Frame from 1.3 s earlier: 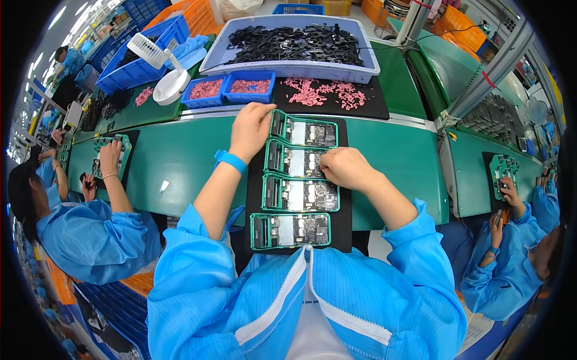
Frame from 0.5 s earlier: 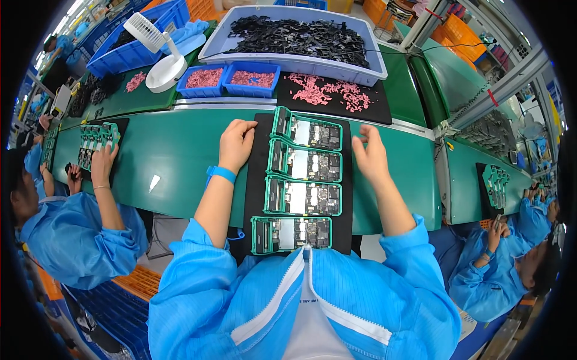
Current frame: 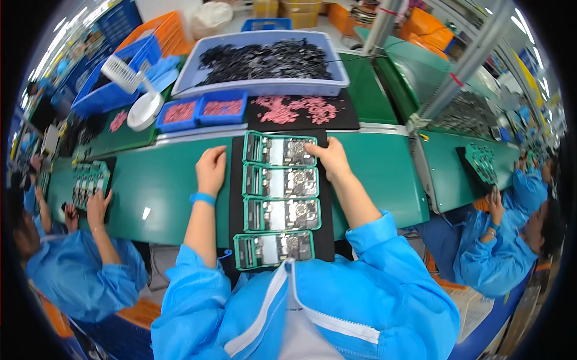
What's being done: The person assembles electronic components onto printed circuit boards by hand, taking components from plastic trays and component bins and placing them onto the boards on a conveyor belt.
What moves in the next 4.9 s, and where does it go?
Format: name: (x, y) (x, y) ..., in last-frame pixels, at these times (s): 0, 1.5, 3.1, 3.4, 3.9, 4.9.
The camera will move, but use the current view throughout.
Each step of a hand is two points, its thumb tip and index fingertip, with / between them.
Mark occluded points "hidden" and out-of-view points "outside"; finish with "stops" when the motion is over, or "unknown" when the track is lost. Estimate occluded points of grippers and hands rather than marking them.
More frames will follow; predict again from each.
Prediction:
black tray with four green circuit board housings: (280, 199) (479, 160) stops
black tray with four green circuit board housings: (91, 186) (91, 186) (161, 197) (210, 227) (275, 214) (287, 196)
left hand: (221, 155)/(222, 150) (309, 111)/(307, 110) (119, 199)/(120, 200) (155, 251)/(156, 251) (268, 298)/(271, 298) (235, 202)/(234, 202)
right hand: (304, 147)/(313, 141) (393, 138)/(397, 129) (305, 198)/(309, 198) (269, 196)/(270, 197) (297, 155)/(299, 154) (306, 145)/(305, 144)

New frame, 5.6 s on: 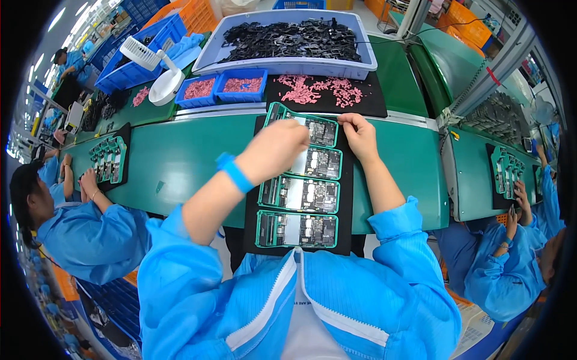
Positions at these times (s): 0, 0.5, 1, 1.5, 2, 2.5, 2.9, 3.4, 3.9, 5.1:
left hand: (300, 147)/(299, 146) (330, 150)/(329, 149) (331, 155)/(332, 152) (317, 161)/(317, 152) (337, 89)/(338, 87) (333, 91)/(331, 90) (341, 104)/(338, 103) (329, 186)/(327, 184) (324, 187)/(322, 185) (304, 195)/(303, 193)
right hand: (346, 122)/(340, 118) (353, 122)/(348, 118) (355, 121)/(350, 117) (361, 101)/(363, 101) (366, 108)/(368, 108) (362, 128)/(363, 128) (361, 131)/(362, 131) (358, 140)/(358, 140) (358, 169)/(357, 167) (322, 234)/(316, 223)

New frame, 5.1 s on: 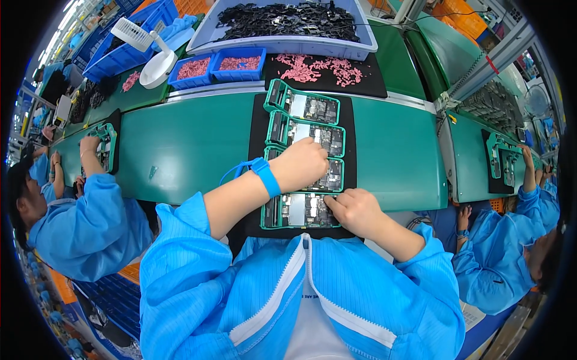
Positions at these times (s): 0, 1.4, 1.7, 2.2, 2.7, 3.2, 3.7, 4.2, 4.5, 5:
left hand: (316, 170)/(315, 168) (280, 63)/(278, 61) (283, 59)/(280, 60) (326, 107)/(325, 107) (326, 111)/(326, 111) (317, 117)/(325, 118) (316, 123)/(321, 121) (313, 115)/(321, 112) (294, 134)/(301, 127) (311, 214)/(320, 202)
right hand: (336, 211)/(330, 200) (329, 64)/(331, 64) (350, 101)/(352, 103) (362, 134)/(364, 134) (365, 137)/(366, 136) (344, 146)/(345, 144) (335, 152)/(337, 150) (345, 157)/(328, 151) (349, 156)/(331, 146) (342, 103)/(351, 99)

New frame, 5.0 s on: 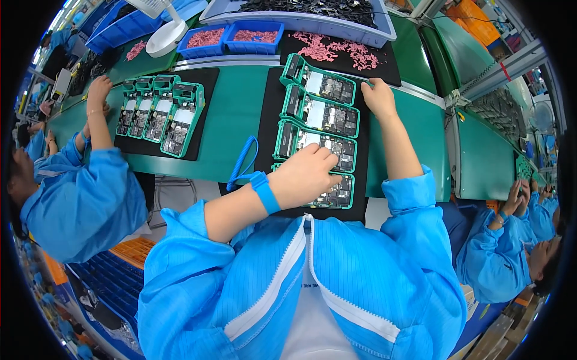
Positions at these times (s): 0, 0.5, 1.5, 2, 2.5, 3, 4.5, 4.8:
black tray with four green circuit board housings: (317, 136) (325, 142) (448, 150) stops
black tray with four green circuit board housings: (162, 114) (162, 114) (192, 117) (269, 147) (317, 141) (316, 134) stops
left hand: (328, 189)/(339, 178) (183, 99)/(169, 82) (163, 92)/(140, 97) (190, 188)/(204, 182) (299, 237)/(309, 223) (262, 230)/(271, 223) (301, 38)/(298, 37) (305, 39)/(302, 38)
right hand: (362, 82)/(369, 80) (379, 88)/(378, 84) (486, 183)/(482, 181) (462, 137)/(465, 129) (360, 75)/(350, 73) (348, 54)/(348, 52) (360, 50)/(361, 51) (373, 82)/(375, 84)

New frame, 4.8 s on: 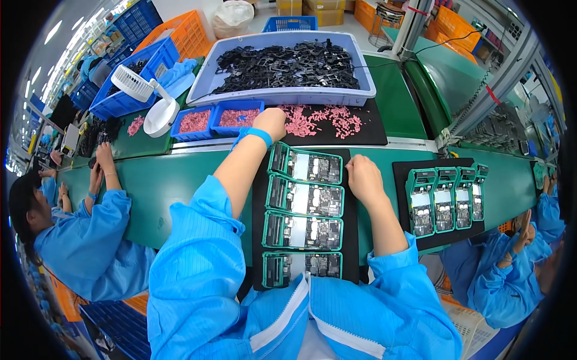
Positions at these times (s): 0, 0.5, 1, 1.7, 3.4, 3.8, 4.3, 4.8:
left hand: (279, 127)/(277, 125) (326, 170)/(325, 168) (327, 177)/(329, 176) (320, 184)/(324, 182) (329, 130)/(329, 130) (327, 130)/(324, 129) (323, 131)/(320, 129) (329, 144)/(327, 143)
right hand: (347, 165)/(351, 165) (356, 176)/(358, 175) (358, 181)/(359, 180) (333, 214)/(334, 212) (346, 208)/(334, 203) (349, 156)/(346, 151) (334, 132)/(335, 130) (352, 166)/(355, 166)

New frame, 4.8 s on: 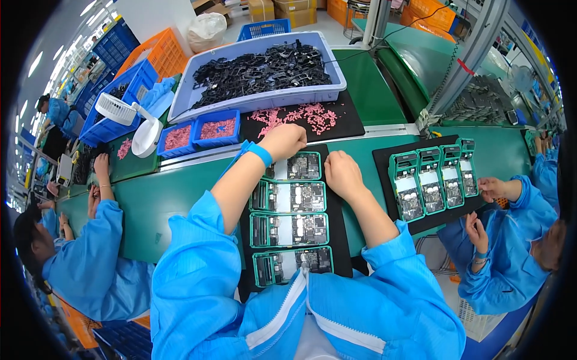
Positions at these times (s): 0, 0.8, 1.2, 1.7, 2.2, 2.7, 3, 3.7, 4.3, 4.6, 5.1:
left hand: (303, 144)/(301, 143) (303, 164)/(303, 164) (299, 167)/(302, 166) (297, 165)/(302, 164) (310, 127)/(310, 126) (311, 127)/(311, 125) (312, 129)/(313, 127) (309, 199)/(308, 196) (308, 227)/(306, 225) (307, 239)/(304, 237) (269, 205)/(268, 203)
right hand: (328, 163)/(331, 162) (334, 175)/(335, 174) (313, 194)/(317, 193) (316, 200)/(317, 199) (324, 178)/(320, 175) (333, 125)/(334, 122) (336, 131)/(336, 128) (343, 194)/(341, 192) (339, 199)/(339, 198) (330, 242)/(331, 240) (314, 264)/(314, 261)

